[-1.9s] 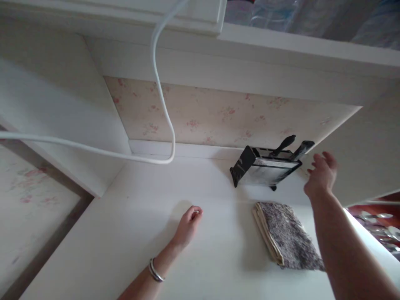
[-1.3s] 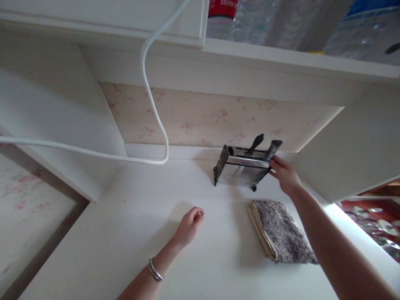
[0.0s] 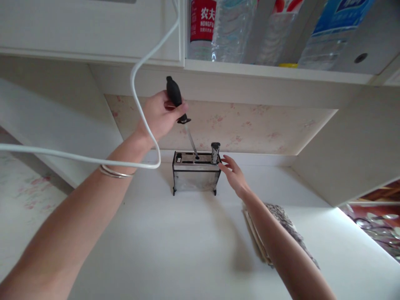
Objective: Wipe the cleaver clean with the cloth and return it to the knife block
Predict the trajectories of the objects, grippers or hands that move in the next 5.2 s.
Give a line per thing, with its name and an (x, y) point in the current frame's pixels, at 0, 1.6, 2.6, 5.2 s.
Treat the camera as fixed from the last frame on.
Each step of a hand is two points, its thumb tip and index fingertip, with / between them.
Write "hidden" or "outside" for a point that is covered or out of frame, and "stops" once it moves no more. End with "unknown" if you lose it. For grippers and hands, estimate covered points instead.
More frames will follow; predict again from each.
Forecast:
black and steel knife block: (196, 173) (196, 173) (196, 173) (159, 157)
black-handled cleaver: (215, 155) (132, 214) (136, 227) (137, 219)
right hand: (220, 163)/(222, 155) (149, 226)/(127, 216) (134, 249)/(127, 251) (177, 171)/(179, 160)

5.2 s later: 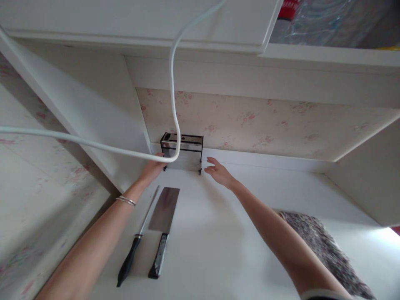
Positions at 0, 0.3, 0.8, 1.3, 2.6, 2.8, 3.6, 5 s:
folded gray-brown cloth: (319, 248) (319, 248) (247, 230) (193, 227) stops
left hand: (168, 162)/(166, 155) (170, 229)/(173, 221) (167, 250)/(173, 238) (159, 249)/(169, 234) (145, 242)/(145, 237) (195, 281)/(187, 295) (214, 297)/outside (213, 293)/outside
right hand: (205, 170)/(206, 158) (293, 212)/(298, 203) (258, 224)/(256, 218) (202, 240)/(205, 220) (217, 247)/(213, 233) (219, 270)/(217, 278) (219, 294)/(211, 286) (224, 298)/outside

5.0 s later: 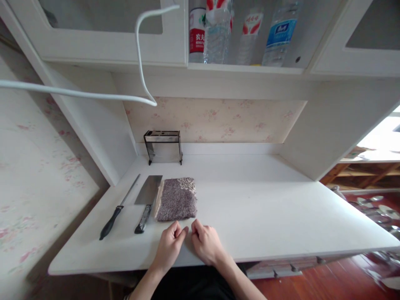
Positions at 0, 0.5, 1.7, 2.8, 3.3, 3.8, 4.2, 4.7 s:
black and steel knife block: (164, 148) (164, 148) (164, 148) (163, 146) (167, 146) (201, 144) (209, 144) (208, 142)
left hand: (186, 227)/(177, 237) (186, 226)/(179, 236) (186, 224)/(179, 234) (144, 139)/(145, 141) unknown
right hand: (196, 233)/(193, 234) (192, 227)/(197, 237) (191, 228)/(188, 233) (181, 157)/(185, 151) (176, 150)/(180, 145) (209, 149)/(214, 144) (217, 151)/(222, 146) (218, 153)/(222, 147)

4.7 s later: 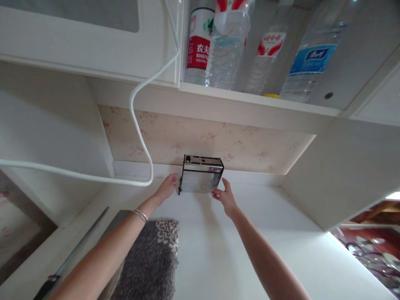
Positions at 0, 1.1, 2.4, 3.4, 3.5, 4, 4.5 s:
black-handled cleaver: (118, 223) (112, 241) (186, 257) (178, 276) (168, 269) (176, 233) (178, 262)
folded gray-brown cloth: (149, 262) outside outside (248, 231) (256, 229) (205, 273) (204, 242)
left hand: (176, 187)/(178, 177) (99, 298)/(93, 288) outside outside outside outside outside
right hand: (212, 191)/(218, 181) outside outside (247, 248)/(245, 233) (257, 241)/(254, 227) outside/(196, 289) (195, 256)/(199, 239)

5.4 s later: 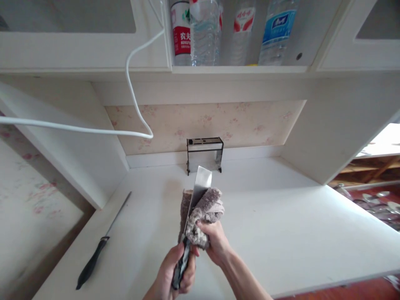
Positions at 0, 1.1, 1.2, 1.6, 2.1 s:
black-handled cleaver: (195, 204) (191, 211) (191, 212) (210, 203) (215, 202)
folded gray-brown cloth: (204, 216) (251, 176) (257, 182) (258, 208) (259, 209)
right hand: (196, 223)/(194, 220) (251, 172)/(248, 170) (261, 176)/(257, 173) (263, 205)/(256, 196) (268, 206)/(259, 200)

